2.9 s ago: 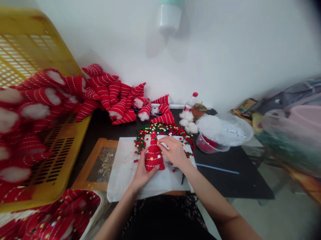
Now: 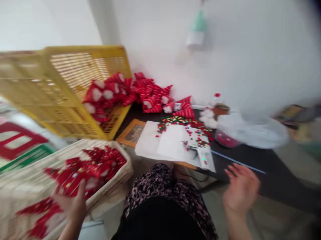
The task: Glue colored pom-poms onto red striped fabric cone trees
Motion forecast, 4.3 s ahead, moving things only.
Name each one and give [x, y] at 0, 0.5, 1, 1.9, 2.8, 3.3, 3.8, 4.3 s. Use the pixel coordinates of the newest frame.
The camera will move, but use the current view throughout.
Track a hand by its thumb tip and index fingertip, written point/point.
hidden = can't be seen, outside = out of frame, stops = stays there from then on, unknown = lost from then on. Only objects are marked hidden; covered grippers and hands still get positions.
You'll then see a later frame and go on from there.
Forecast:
red striped fabric cone tree: [151, 102] [151, 102] [151, 102] [156, 103] [180, 121] [181, 119] stops
white hot glue gun: [202, 153] [202, 153] [202, 153] [198, 151] [206, 143] [206, 143] [204, 138] [204, 139]

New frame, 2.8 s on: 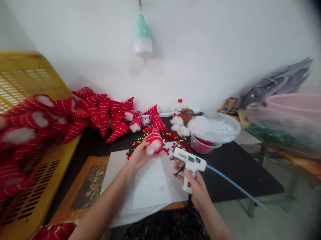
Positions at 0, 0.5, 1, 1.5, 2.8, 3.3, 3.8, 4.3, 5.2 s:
white hot glue gun: [190, 164] [190, 164] [186, 161] [186, 162] [182, 163] [182, 162] [188, 159] [186, 156] [185, 158]
left hand: [150, 143]/[152, 138] [155, 148]/[154, 139] [157, 149]/[156, 137] [155, 144]/[157, 142] [158, 147]/[155, 137] [157, 146]/[155, 137] [156, 147]/[157, 139] [159, 150]/[156, 138] [159, 150]/[154, 136]
right hand: [185, 168]/[182, 161] [183, 167]/[181, 161] [179, 167]/[174, 166] [180, 166]/[175, 167] [177, 169]/[176, 179] [177, 169]/[174, 174] [184, 163]/[178, 171] [181, 160]/[176, 170] [180, 163]/[175, 169]

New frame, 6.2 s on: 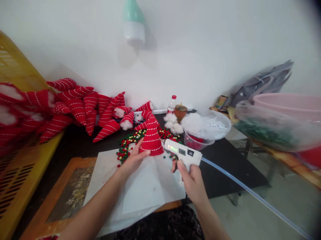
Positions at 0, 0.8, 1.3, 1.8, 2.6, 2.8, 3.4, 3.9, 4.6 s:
white hot glue gun: [183, 155] [178, 159] [172, 160] [173, 161] [177, 156] [177, 156] [179, 156] [184, 153] [183, 154]
left hand: [150, 150]/[149, 135] [154, 150]/[148, 136] [156, 152]/[149, 136] [156, 150]/[148, 136] [157, 152]/[148, 136] [157, 152]/[148, 136] [156, 150]/[148, 135] [150, 151]/[143, 135] [151, 151]/[142, 134]
right hand: [179, 160]/[174, 172] [172, 167]/[167, 164] [167, 171]/[164, 165] [169, 171]/[165, 164] [170, 164]/[166, 166] [170, 164]/[167, 168] [172, 164]/[168, 160] [178, 159]/[171, 168] [177, 160]/[172, 171]

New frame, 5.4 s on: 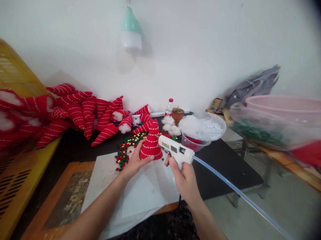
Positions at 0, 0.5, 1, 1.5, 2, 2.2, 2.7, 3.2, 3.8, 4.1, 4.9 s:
red striped fabric cone tree: [151, 144] [152, 144] [152, 144] [153, 146] [153, 145] [152, 145] [138, 134] [143, 137] [146, 139] [145, 139] [147, 143]
white hot glue gun: [177, 151] [178, 151] [180, 150] [180, 148] [180, 148] [180, 149] [184, 174] [182, 177] stops
small red pom-pom: hidden hidden hidden hidden hidden hidden hidden [165, 152] [157, 149] [150, 146] hidden
left hand: [153, 155]/[147, 138] [154, 155]/[147, 137] [153, 155]/[146, 137] [156, 157]/[151, 140] [157, 157]/[151, 139] [156, 156]/[150, 138] [141, 142]/[135, 133] [145, 145]/[139, 137] [147, 147]/[141, 137] [148, 147]/[142, 137] [151, 150]/[145, 139]
right hand: [170, 159]/[166, 165] [171, 159]/[168, 166] [172, 158]/[168, 158] [171, 156]/[167, 159] [172, 156]/[169, 163] [171, 157]/[167, 160] [182, 174]/[186, 182] [167, 157]/[165, 157] [160, 150]/[158, 151] [153, 148]/[151, 148] [150, 136]/[145, 133]

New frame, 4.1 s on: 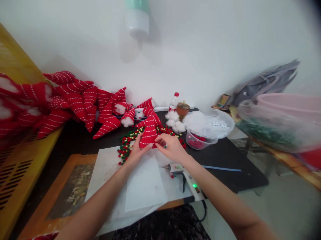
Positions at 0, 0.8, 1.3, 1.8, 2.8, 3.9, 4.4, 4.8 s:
red striped fabric cone tree: [149, 134] [151, 138] [151, 134] [151, 134] [152, 135] [152, 136] [153, 139] [154, 139]
small green pom-pom: hidden hidden hidden hidden hidden [163, 130] [157, 123] [157, 122]
left hand: [152, 143]/[145, 132] [155, 146]/[148, 134] [153, 143]/[146, 133] [153, 143]/[147, 133] [154, 144]/[147, 133] [154, 145]/[147, 133] [157, 148]/[151, 135] [158, 149]/[152, 136]
right hand: [157, 144]/[156, 144] [155, 132]/[150, 128] [164, 132]/[162, 132] [165, 140]/[161, 140] [174, 142]/[170, 143] [166, 134]/[162, 133] [159, 124]/[154, 122] [161, 124]/[155, 120]

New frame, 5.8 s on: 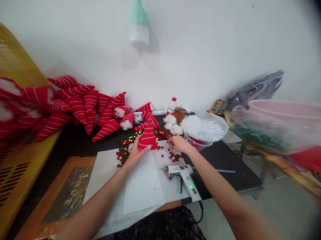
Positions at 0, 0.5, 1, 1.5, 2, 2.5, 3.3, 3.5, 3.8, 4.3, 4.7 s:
small green pom-pom: [149, 123] [150, 124] [152, 125] [153, 125] [153, 125] [147, 123] [153, 125] [154, 125] [155, 127] hidden hidden
small yellow pom-pom: hidden hidden [174, 150] [159, 138] [161, 134] hidden hidden hidden hidden hidden hidden
small white pom-pom: hidden hidden hidden hidden hidden [159, 142] [148, 139] [148, 138] [149, 140] [153, 138] [153, 137]
right hand: [174, 146]/[169, 146] [177, 151]/[173, 151] [176, 151]/[174, 152] [160, 140]/[160, 141] [163, 137]/[160, 136] [159, 147]/[159, 147] [149, 140]/[146, 140] [150, 140]/[146, 141] [150, 141]/[149, 142] [156, 139]/[153, 137] [155, 139]/[153, 139]

